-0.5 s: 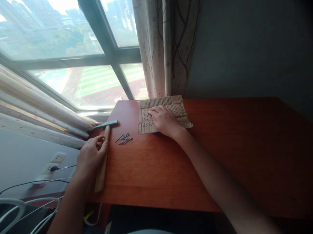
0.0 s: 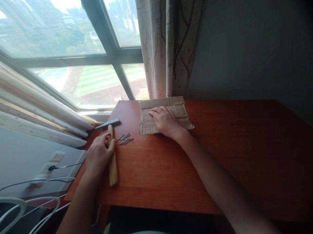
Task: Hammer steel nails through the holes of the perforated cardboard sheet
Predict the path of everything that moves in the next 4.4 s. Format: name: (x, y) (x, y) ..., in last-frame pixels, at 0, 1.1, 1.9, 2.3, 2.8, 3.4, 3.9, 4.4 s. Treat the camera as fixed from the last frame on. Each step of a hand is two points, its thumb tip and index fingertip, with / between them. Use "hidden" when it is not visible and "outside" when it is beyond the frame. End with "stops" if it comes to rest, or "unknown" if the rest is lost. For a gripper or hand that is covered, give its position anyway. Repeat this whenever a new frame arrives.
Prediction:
perforated cardboard sheet: (164, 116) (141, 111) (137, 109) stops
blue plastic bowl: (158, 134) (137, 128) (136, 125) stops
left hand: (113, 140)/(111, 135) (117, 140)/(118, 135) (162, 146)/(166, 141) (181, 135)/(184, 137) (176, 129)/(177, 137) (177, 129)/(178, 137) (180, 131)/(179, 137) (180, 131)/(179, 136)
right hand: (155, 117)/(148, 113) (132, 113)/(129, 111) (166, 134)/(162, 133) (177, 122)/(174, 126) (174, 125)/(168, 131) (174, 125)/(169, 132) stops

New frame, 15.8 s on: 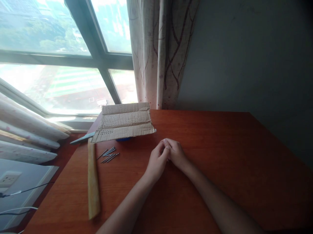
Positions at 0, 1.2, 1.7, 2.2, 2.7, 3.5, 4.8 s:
left hand: (170, 146)/(170, 150) (170, 146)/(170, 151) (170, 146)/(170, 150) (171, 146)/(171, 150) (171, 147)/(171, 150) (168, 160)/(164, 168) unknown
right hand: (164, 140)/(165, 150) (164, 140)/(165, 150) (164, 140)/(164, 150) (164, 140)/(166, 150) (164, 140)/(166, 151) (163, 140)/(162, 148) (160, 144)/(159, 149)

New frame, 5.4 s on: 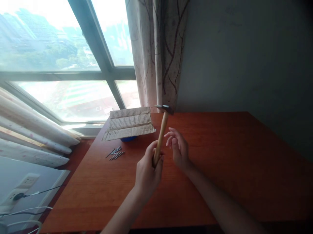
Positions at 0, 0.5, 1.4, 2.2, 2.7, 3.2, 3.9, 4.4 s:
wooden-handled hammer: (161, 135) (190, 137) (201, 139) (203, 139) (201, 140) (200, 141) (183, 125) (183, 125)
left hand: (161, 156)/(158, 143) (182, 163)/(183, 149) (172, 157)/(175, 158) (172, 157)/(175, 158) (172, 157)/(175, 158) (172, 157)/(175, 158) (171, 157)/(175, 158) (111, 121)/(109, 118)
right hand: (173, 139)/(170, 130) (185, 125)/(184, 120) (197, 130)/(196, 124) (197, 130)/(197, 125) (198, 133)/(197, 126) (198, 134)/(196, 128) (184, 130)/(182, 128) (171, 142)/(166, 141)

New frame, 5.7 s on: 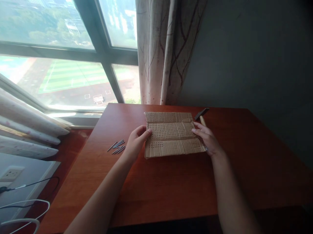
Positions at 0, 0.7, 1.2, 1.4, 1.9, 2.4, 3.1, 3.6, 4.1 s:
perforated cardboard sheet: (173, 134) (170, 133) (170, 133) (171, 133) (173, 133) (175, 127) (181, 127) (180, 128) (177, 130)
left hand: (153, 130)/(153, 132) (151, 128)/(152, 129) (152, 130)/(154, 129) (154, 132)/(156, 129) (158, 133)/(160, 134) (153, 130)/(154, 135) (158, 134)/(155, 140) (161, 136)/(156, 142) (158, 139)/(152, 143)
right hand: (192, 129)/(188, 123) (197, 124)/(200, 116) (168, 140)/(165, 128) (166, 141)/(164, 128) (191, 127)/(192, 119) (196, 125)/(196, 118) (202, 125)/(202, 119) (200, 126)/(200, 119) (196, 128)/(196, 122)

